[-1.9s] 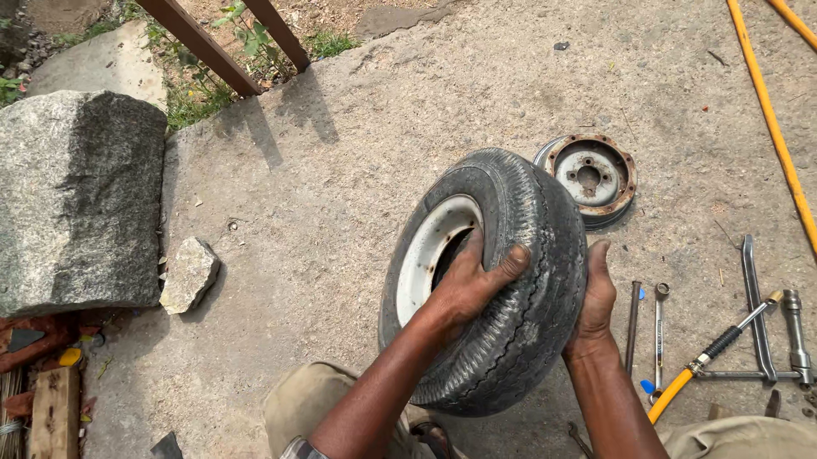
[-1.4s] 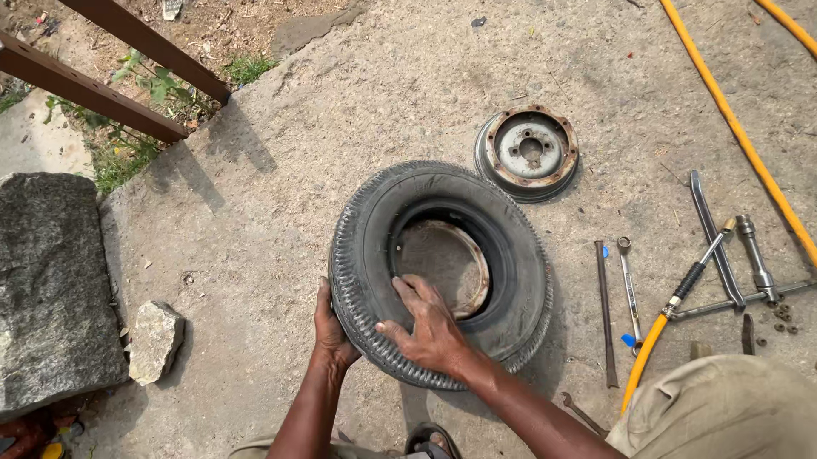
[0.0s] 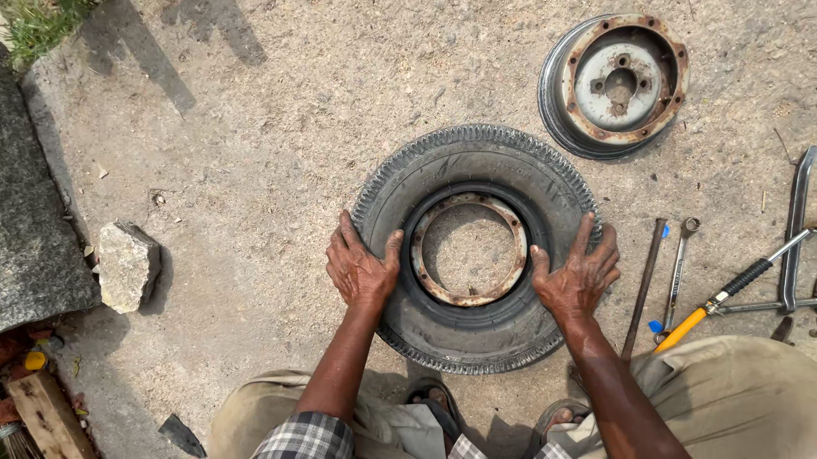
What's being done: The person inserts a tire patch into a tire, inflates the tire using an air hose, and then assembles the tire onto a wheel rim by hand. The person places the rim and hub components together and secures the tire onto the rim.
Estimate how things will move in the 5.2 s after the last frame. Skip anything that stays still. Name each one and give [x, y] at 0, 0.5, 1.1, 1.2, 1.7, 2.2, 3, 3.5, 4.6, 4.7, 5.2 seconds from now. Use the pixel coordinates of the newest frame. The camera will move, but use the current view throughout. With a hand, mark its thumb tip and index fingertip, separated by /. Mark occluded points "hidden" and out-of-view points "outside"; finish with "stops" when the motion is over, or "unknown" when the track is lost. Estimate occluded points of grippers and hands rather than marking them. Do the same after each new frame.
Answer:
gray metal rim half ring: [614, 87] [614, 87] [698, 48] [754, 65] [749, 174] [574, 255] [480, 261] [479, 256] [479, 254] [478, 256] [478, 261]
left hand: [398, 235]/[341, 215] [396, 230]/[338, 211] [398, 228]/[340, 211] [400, 228]/[341, 210] [404, 230]/[346, 213] [501, 268]/[483, 252] [412, 242]/[411, 226] [399, 245]/[407, 237] [403, 226]/[409, 216] [412, 233]/[408, 217] [422, 236]/[396, 209]
right hand: [535, 252]/[589, 215] [596, 177]/[627, 150] [706, 89]/[711, 84] [750, 99]/[786, 89] [778, 242]/[764, 226] [629, 289]/[618, 289] [548, 287]/[552, 279] [543, 271]/[554, 277] [544, 269]/[559, 270] [543, 269]/[559, 270] [546, 255]/[562, 246]

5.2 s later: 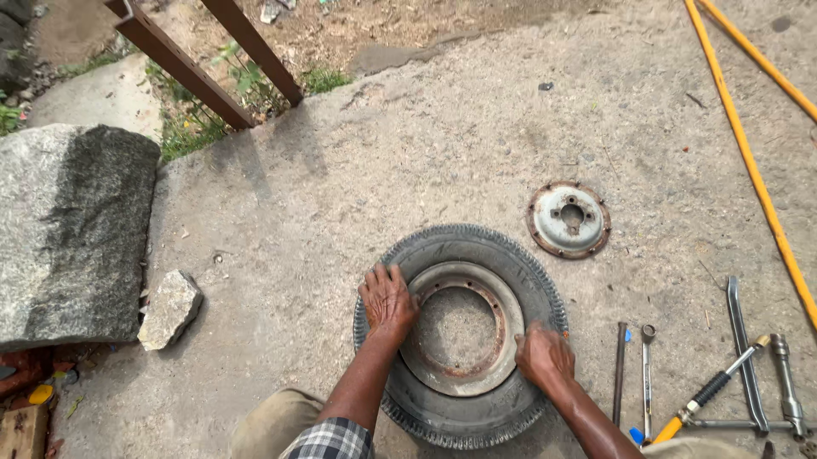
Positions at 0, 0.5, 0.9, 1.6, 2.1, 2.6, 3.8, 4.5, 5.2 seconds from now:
black tire with fitted white rim half: [461, 335] [458, 291] [462, 328] stops
gray metal rim half ring: [460, 329] [460, 289] [458, 315] [459, 320] stops
left hand: [414, 298]/[395, 273] [427, 277]/[383, 241] [426, 280]/[386, 247] [428, 283]/[388, 250] [427, 298]/[398, 250] [411, 295]/[425, 263] [416, 309]/[420, 268] [408, 319]/[368, 267] [409, 315]/[382, 270]
right hand: [521, 336]/[535, 331] [509, 290]/[542, 254] [515, 323]/[547, 278] [509, 343]/[530, 285] [507, 381]/[499, 358] [511, 377]/[508, 356] [508, 370]/[507, 354] stops

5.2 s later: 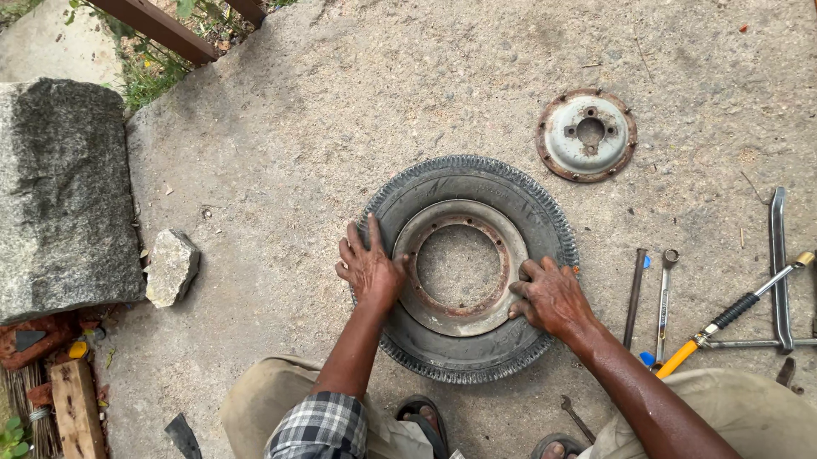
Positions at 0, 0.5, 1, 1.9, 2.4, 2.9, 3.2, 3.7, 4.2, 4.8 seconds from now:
rusty studded hub plate: [586, 135] [586, 135] [586, 135] [586, 135] [586, 135] [586, 135] [586, 135] [584, 151] [599, 170] [613, 271]
left hand: [408, 259]/[374, 215] [456, 288]/[418, 246] [456, 285]/[419, 245] [451, 283]/[420, 251] [490, 333]/[464, 294] [489, 334]/[470, 297] [489, 332]/[468, 298] [487, 329]/[468, 295] [487, 331]/[466, 305] [492, 338]/[470, 308]
right hand: [511, 310]/[513, 288] [510, 312]/[510, 289] [510, 312]/[512, 284] [510, 311]/[513, 278] [511, 310]/[513, 279] [510, 310]/[509, 276] [567, 194]/[575, 167] [558, 206]/[567, 138] [596, 197]/[621, 147] [663, 272]/[648, 257]

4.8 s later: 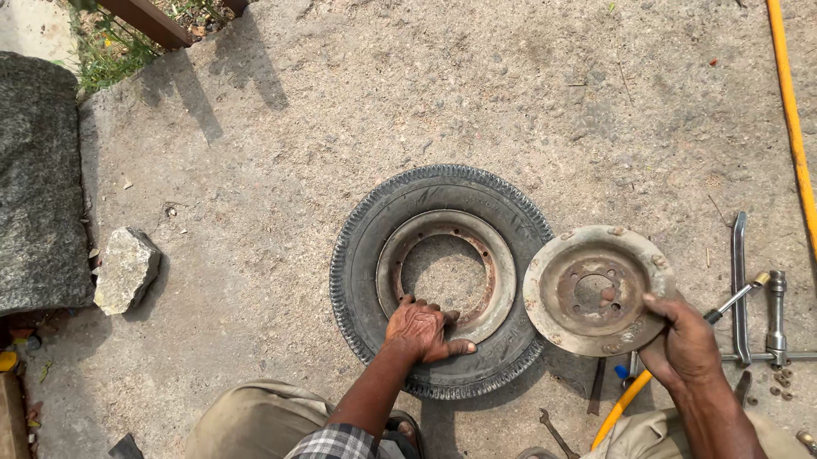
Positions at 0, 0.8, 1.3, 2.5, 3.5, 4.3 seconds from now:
rusty studded hub plate: [599, 289] [463, 300] [435, 274] stops
left hand: [478, 355]/[454, 322] [417, 276]/[416, 272] [390, 240]/[385, 220] [367, 242]/[376, 202] [370, 246]/[375, 206] [371, 252]/[374, 206]
right hand: [650, 293]/[632, 277] [500, 313]/[496, 295] [491, 305]/[510, 297] [429, 298]/[418, 261] [431, 294]/[418, 262] [421, 298]/[415, 266]

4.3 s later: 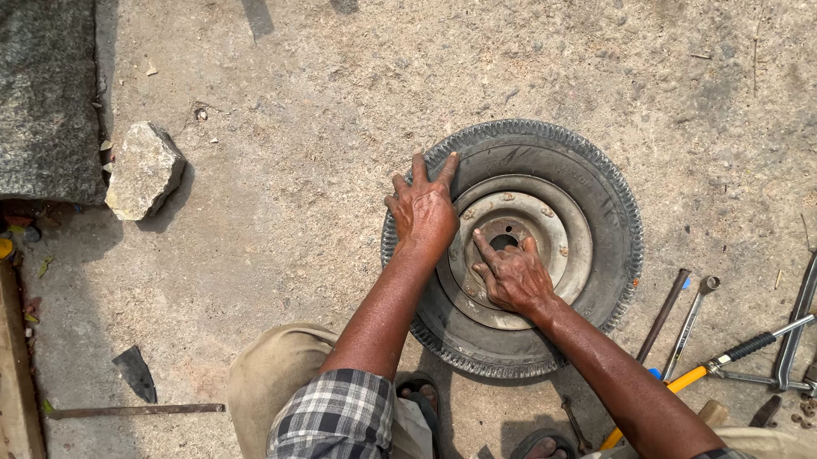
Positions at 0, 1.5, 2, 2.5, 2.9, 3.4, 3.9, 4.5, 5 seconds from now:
rusty studded hub plate: [508, 250] [492, 249] [496, 259] [574, 367] [630, 333] [620, 328] [542, 290] [504, 254] [499, 252]
left hand: [437, 209]/[450, 157] [440, 213]/[440, 157] [439, 214]/[437, 159] [438, 217]/[438, 160] [493, 208]/[473, 138] [501, 199]/[481, 130] [486, 192]/[450, 125] [482, 191]/[447, 123] [479, 190]/[443, 126]
right hand: [476, 268]/[476, 233] [476, 268]/[463, 236] [484, 276]/[466, 246] [549, 369]/[539, 333] [604, 318]/[610, 296] [588, 320]/[596, 297] [511, 297]/[512, 263] [477, 259]/[477, 228] [472, 255]/[475, 227]

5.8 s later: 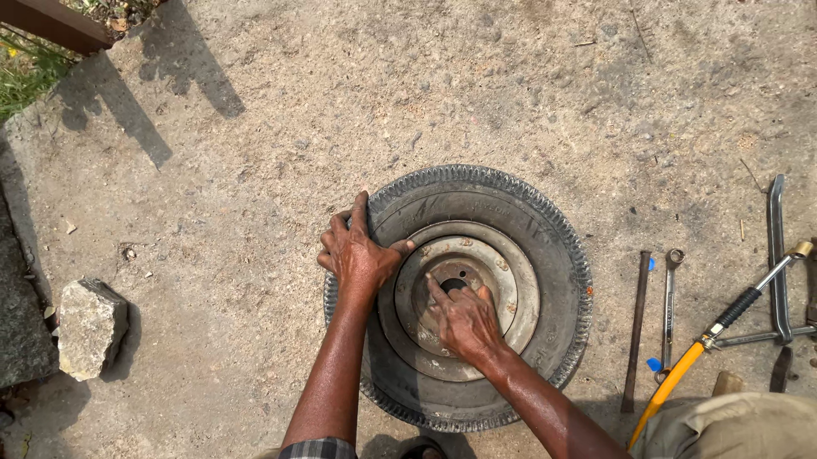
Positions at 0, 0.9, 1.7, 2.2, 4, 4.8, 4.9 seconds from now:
black tire with fitted white rim half: [458, 297] [460, 293] [464, 298] [462, 292] [455, 264] [432, 258] [427, 266]
gray metal rim half ring: [458, 300] [458, 300] [458, 300] [458, 300] [450, 274] [398, 263] [392, 272]
rusty studded hub plate: [456, 297] [455, 291] [455, 291] [455, 291] [451, 285] [415, 268] [411, 273]
left hand: [416, 248]/[361, 196] [415, 245]/[363, 194] [428, 272]/[356, 199] [419, 282]/[357, 203] [431, 294]/[378, 227] [515, 348]/[459, 242] [511, 382]/[449, 256]
right hand: [443, 310]/[433, 275] [467, 252]/[516, 180] [479, 257]/[514, 177] [491, 274]/[519, 193] [572, 295]/[532, 287] [549, 269]/[516, 258] [540, 278]/[503, 264]

